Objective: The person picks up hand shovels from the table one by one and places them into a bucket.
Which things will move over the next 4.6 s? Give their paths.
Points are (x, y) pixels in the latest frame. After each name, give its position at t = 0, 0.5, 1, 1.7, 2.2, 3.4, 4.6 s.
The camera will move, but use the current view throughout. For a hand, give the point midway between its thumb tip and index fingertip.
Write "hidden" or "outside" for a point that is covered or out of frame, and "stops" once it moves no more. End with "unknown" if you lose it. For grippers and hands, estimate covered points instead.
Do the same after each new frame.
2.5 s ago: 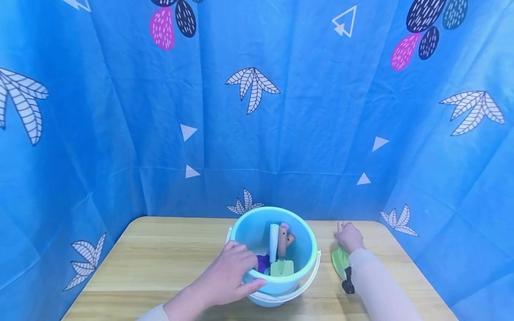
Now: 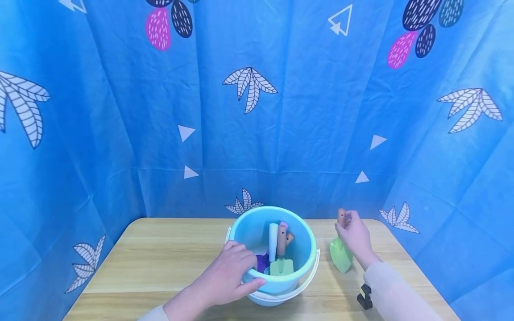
green pointed hand shovel with wooden handle: (341, 240) (340, 237) (343, 232) (346, 226) (348, 222) (349, 210) (326, 200)
right hand: (339, 220) (341, 217) (345, 212) (349, 207) (351, 204) (352, 191) (330, 181)

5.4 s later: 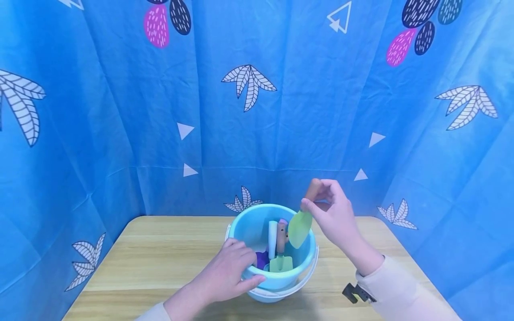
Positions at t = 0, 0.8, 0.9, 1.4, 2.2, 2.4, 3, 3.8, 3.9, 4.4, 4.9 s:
green pointed hand shovel with wooden handle: (305, 213) (292, 229) (290, 232) (285, 243) (281, 252) stops
right hand: (306, 194) (289, 212) (286, 215) (280, 226) (275, 236) (276, 237) (274, 243) (274, 247) (275, 246) (275, 242) (277, 233)

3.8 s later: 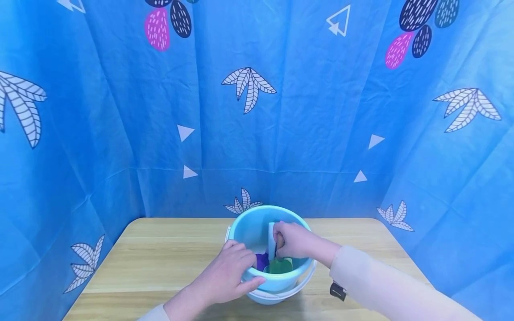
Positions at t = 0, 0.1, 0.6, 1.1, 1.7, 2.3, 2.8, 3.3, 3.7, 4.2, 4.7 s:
right hand: (275, 249) (275, 248) (275, 244) (277, 235) (278, 226) (280, 225) (285, 229) (286, 242) (287, 249) (283, 258) (282, 267)

